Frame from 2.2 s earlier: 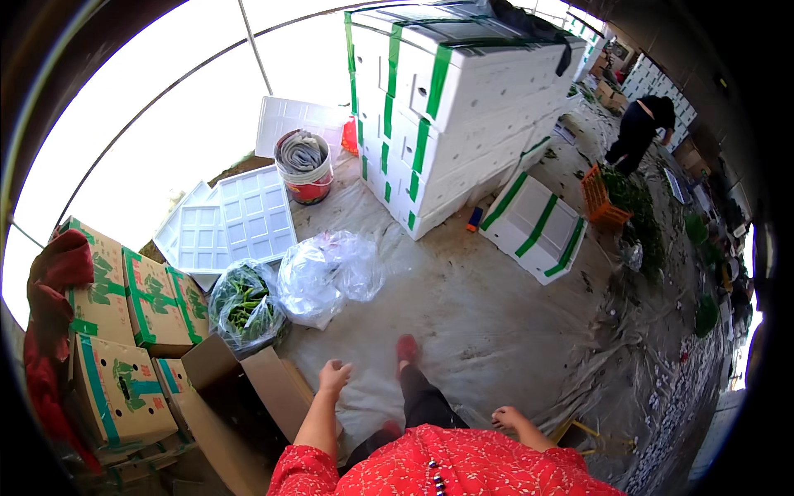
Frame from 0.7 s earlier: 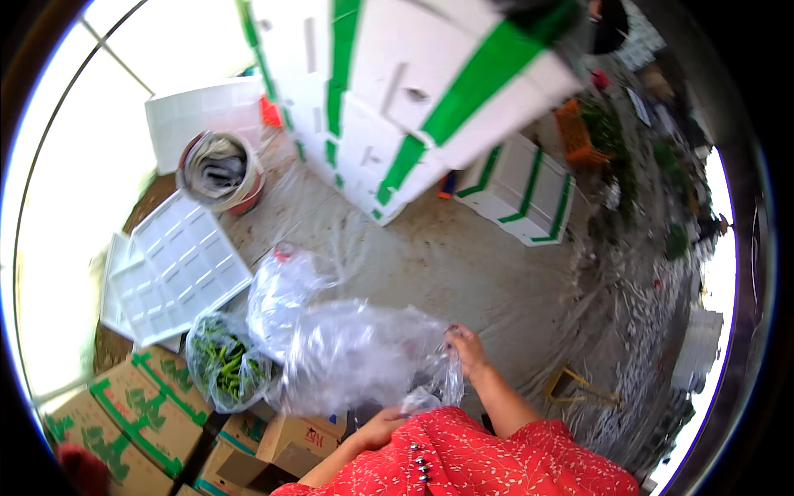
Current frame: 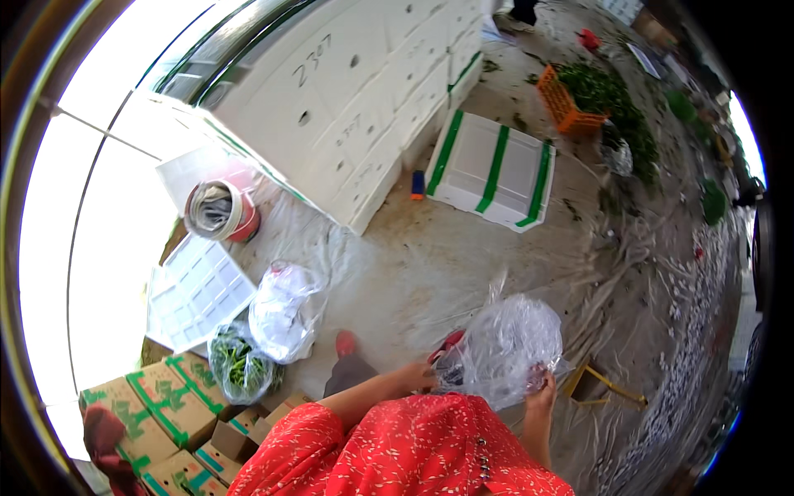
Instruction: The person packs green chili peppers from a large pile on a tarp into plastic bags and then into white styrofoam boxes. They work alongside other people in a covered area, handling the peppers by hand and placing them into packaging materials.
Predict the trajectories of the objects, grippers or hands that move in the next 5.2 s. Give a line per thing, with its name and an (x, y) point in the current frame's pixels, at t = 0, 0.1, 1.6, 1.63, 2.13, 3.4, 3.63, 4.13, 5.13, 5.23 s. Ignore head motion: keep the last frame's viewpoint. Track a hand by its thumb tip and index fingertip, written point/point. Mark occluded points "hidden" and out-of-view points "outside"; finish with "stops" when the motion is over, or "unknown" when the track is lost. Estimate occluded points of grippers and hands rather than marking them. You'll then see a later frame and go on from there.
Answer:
clear plastic bag: (506, 350) (506, 356) (475, 401) (475, 399) (360, 318) (669, 330) (686, 345) (733, 304) (743, 271) (745, 264)
newspaper sheet: hidden hidden (267, 312) (264, 307) (285, 291) (666, 301) (687, 291) (724, 255) (739, 246) (744, 237)
left hand: (433, 378)/(430, 375) (427, 378)/(425, 375) (261, 323)/(258, 325) (257, 321)/(253, 323) (310, 329)/(306, 329) (655, 303)/(657, 300) (686, 245)/(690, 246) (718, 209)/(719, 211) (738, 234)/(738, 236) (744, 226)/(744, 228)
right hand: (544, 368)/(540, 364) (547, 362)/(544, 359) (469, 427)/(473, 418) (468, 426)/(471, 418) (353, 345)/(359, 335) (662, 317)/(657, 319) (687, 332)/(684, 335) (729, 291)/(728, 288) (741, 260)/(740, 260) (744, 249)/(743, 250)

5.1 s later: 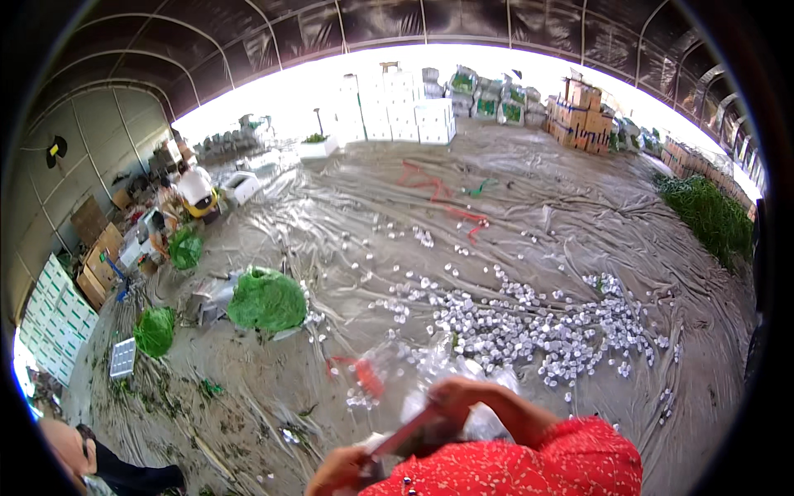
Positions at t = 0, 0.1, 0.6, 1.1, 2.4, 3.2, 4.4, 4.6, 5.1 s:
clear plastic bag: (465, 384) (437, 361) (345, 241) (350, 174) (326, 128) (310, 113) (281, 123) (283, 130) (283, 118)
newspaper sheet: (403, 440) (363, 405) (265, 295) (276, 187) (278, 145) hidden (276, 124) hidden hidden
left hand: (369, 464)/(374, 456) (331, 424)/(334, 417) (235, 311)/(237, 316) (263, 196)/(263, 199) (273, 145)/(275, 143) (308, 135)/(309, 136) (271, 125)/(272, 124) (275, 122)/(275, 120) (277, 120)/(278, 119)
right hand: (436, 407)/(436, 408) (389, 364)/(392, 366) (363, 210)/(360, 214) (345, 156)/(346, 156) (331, 120)/(330, 122) (313, 112)/(312, 116) (289, 114)/(292, 120) (284, 127)/(287, 132) (285, 116)/(284, 116)

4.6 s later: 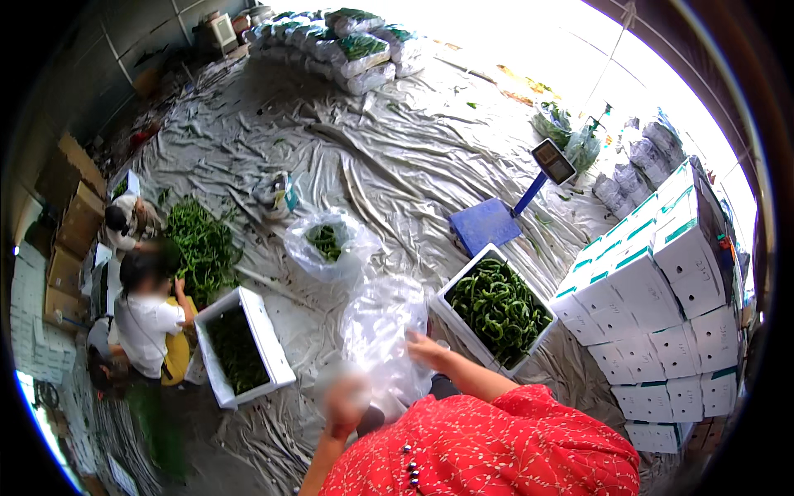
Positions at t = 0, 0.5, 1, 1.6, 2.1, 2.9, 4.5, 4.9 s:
clear plastic bag: (387, 341) (408, 236) (438, 138) (477, 207) (471, 251) (538, 340) (405, 398) (433, 421)
newspaper sheet: hidden hidden hidden hidden hidden hidden (517, 273) (525, 252)
left hand: (355, 395)/(360, 385) (371, 292)/(379, 283) (393, 169)/(395, 139) (430, 205)/(439, 209) (425, 220)/(438, 221) (553, 259)/(561, 264) (530, 262)/(528, 274) (529, 248)/(533, 260)
right hand: (397, 345)/(402, 335) (422, 218)/(417, 213) (445, 213)/(440, 201) (509, 267)/(506, 292) (501, 291)/(503, 289) (501, 450)/(504, 454) (351, 481)/(366, 488) (398, 493)/(415, 495)

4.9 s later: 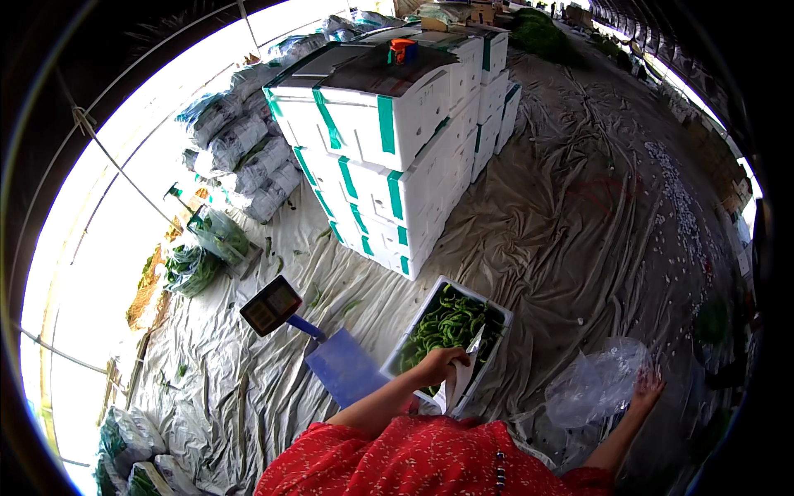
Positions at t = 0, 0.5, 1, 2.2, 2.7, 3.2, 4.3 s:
clear plastic bag: (598, 382) (597, 369) (587, 388) (589, 400) (634, 408) stops
newspaper sheet: (460, 372) (481, 368) (531, 346) (552, 373) (559, 376) (571, 400) (688, 440)
left hand: (452, 368)/(468, 361) (442, 359)/(460, 353) (501, 325)/(526, 317) (532, 343)/(550, 347) (529, 356)/(548, 356) (539, 376)/(560, 372) (597, 417)/(618, 393)
right hand: (664, 380)/(660, 367) (668, 388)/(662, 369) (652, 412)/(648, 392) (643, 416)/(639, 399) (583, 417)/(582, 412) (540, 407)/(524, 403) outside

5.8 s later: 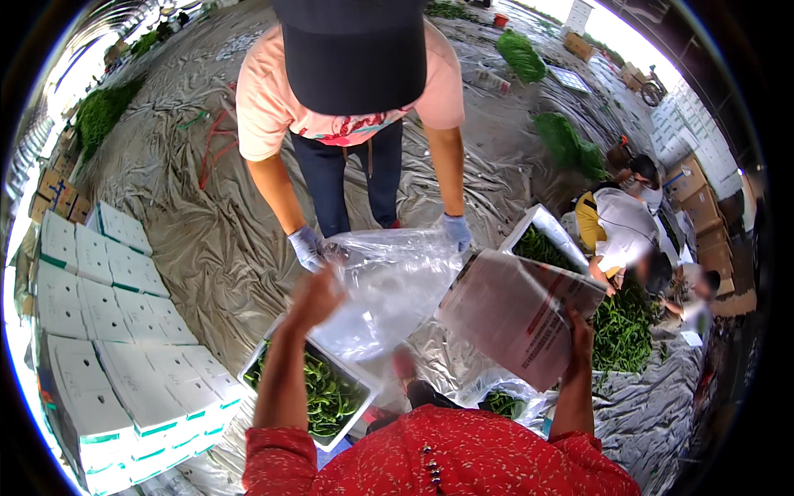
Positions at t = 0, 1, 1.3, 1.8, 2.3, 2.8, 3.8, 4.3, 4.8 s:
clear plastic bag: (385, 285) (385, 285) (385, 285) (344, 314) (379, 310) (343, 321) (357, 334) (355, 332) (389, 307)
newspaper sheet: (519, 316) (431, 355) (247, 421) (247, 421) (247, 421) (247, 421) (247, 421) (241, 371) (282, 274)
left hand: (357, 309)/(354, 280) (321, 381)/(316, 363) (292, 396)/(293, 380) (188, 373)/(188, 367) (311, 370)/(297, 356) (272, 353)/(281, 350) (289, 401)/(276, 397) (259, 408)/(257, 402) (320, 361)/(320, 351)
right hand: (574, 307)/(570, 299) (465, 339)/(466, 335) (390, 358)/(406, 343) (375, 410)/(361, 394) (493, 363)/(487, 359) (459, 312)/(455, 303) (364, 399)/(348, 391) (364, 402)/(356, 390) (375, 403)/(373, 396)

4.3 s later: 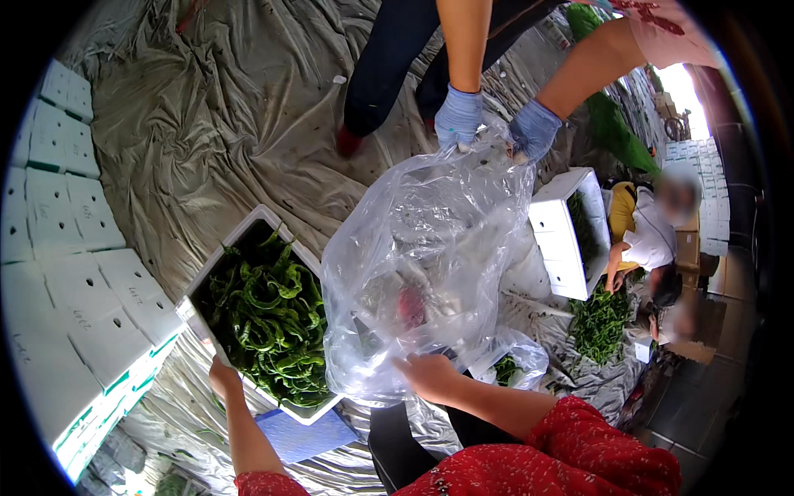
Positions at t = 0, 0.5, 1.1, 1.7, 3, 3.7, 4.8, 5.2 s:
clear plastic bag: (422, 267) (483, 236) (442, 216) (441, 218) (435, 233) stops
newspaper sheet: (205, 332) hidden (486, 258) (445, 232) (419, 248) (419, 248) (419, 248) hidden
white styrofoam box full of green chili peppers: (270, 316) (270, 316) (270, 316) (270, 316) (270, 316) (280, 313) (352, 381) (494, 353)
left hand: (220, 363)/(216, 353) (432, 346)/(440, 323) (383, 283)/(395, 280) (399, 284)/(404, 275) (257, 394)/(240, 394) (251, 375)/(250, 369) (281, 447)/(277, 446) (384, 439)/(382, 435)
right hand: (412, 381)/(399, 359) (423, 380)/(419, 368) (448, 324)/(445, 319) (437, 312)/(436, 308) (368, 323)/(372, 296) (373, 305)/(366, 289) (452, 345)/(446, 334) (578, 321)/(576, 304)

